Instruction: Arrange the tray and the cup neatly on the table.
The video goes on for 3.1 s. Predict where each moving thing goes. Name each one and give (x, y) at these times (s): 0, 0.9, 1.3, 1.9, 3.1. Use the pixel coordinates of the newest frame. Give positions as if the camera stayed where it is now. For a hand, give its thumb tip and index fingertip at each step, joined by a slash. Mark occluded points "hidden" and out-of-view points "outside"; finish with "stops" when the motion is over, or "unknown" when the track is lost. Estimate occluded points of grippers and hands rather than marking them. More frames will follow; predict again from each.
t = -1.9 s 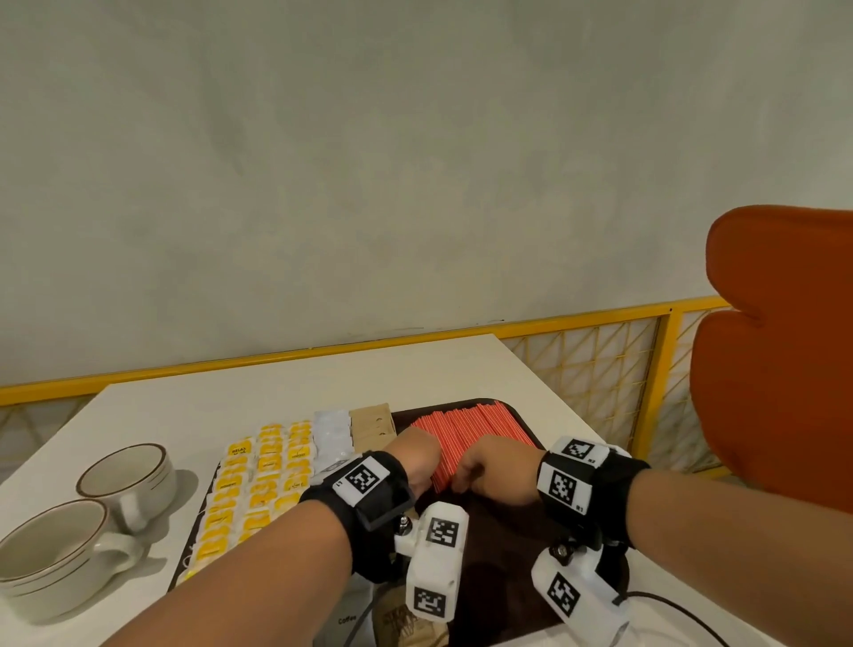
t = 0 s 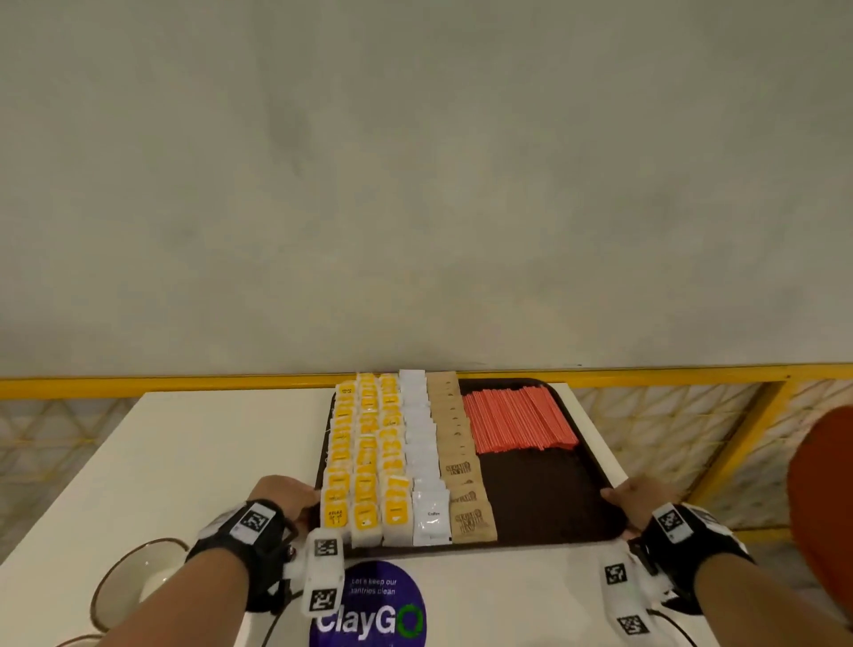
white cup with brown rim: (80, 642) (80, 642) outside (163, 557) (224, 408)
white cup with brown rim: (139, 583) (139, 583) (155, 577) (235, 540) (283, 401)
left hand: (317, 499)/(313, 498) outside/(77, 580) outside/(86, 638) (169, 604)/(116, 619) (212, 435)/(218, 438)
right hand: (595, 489)/(617, 508) (299, 485)/(293, 460) (109, 622)/(165, 526) (231, 574)/(263, 547) (289, 425)/(280, 431)

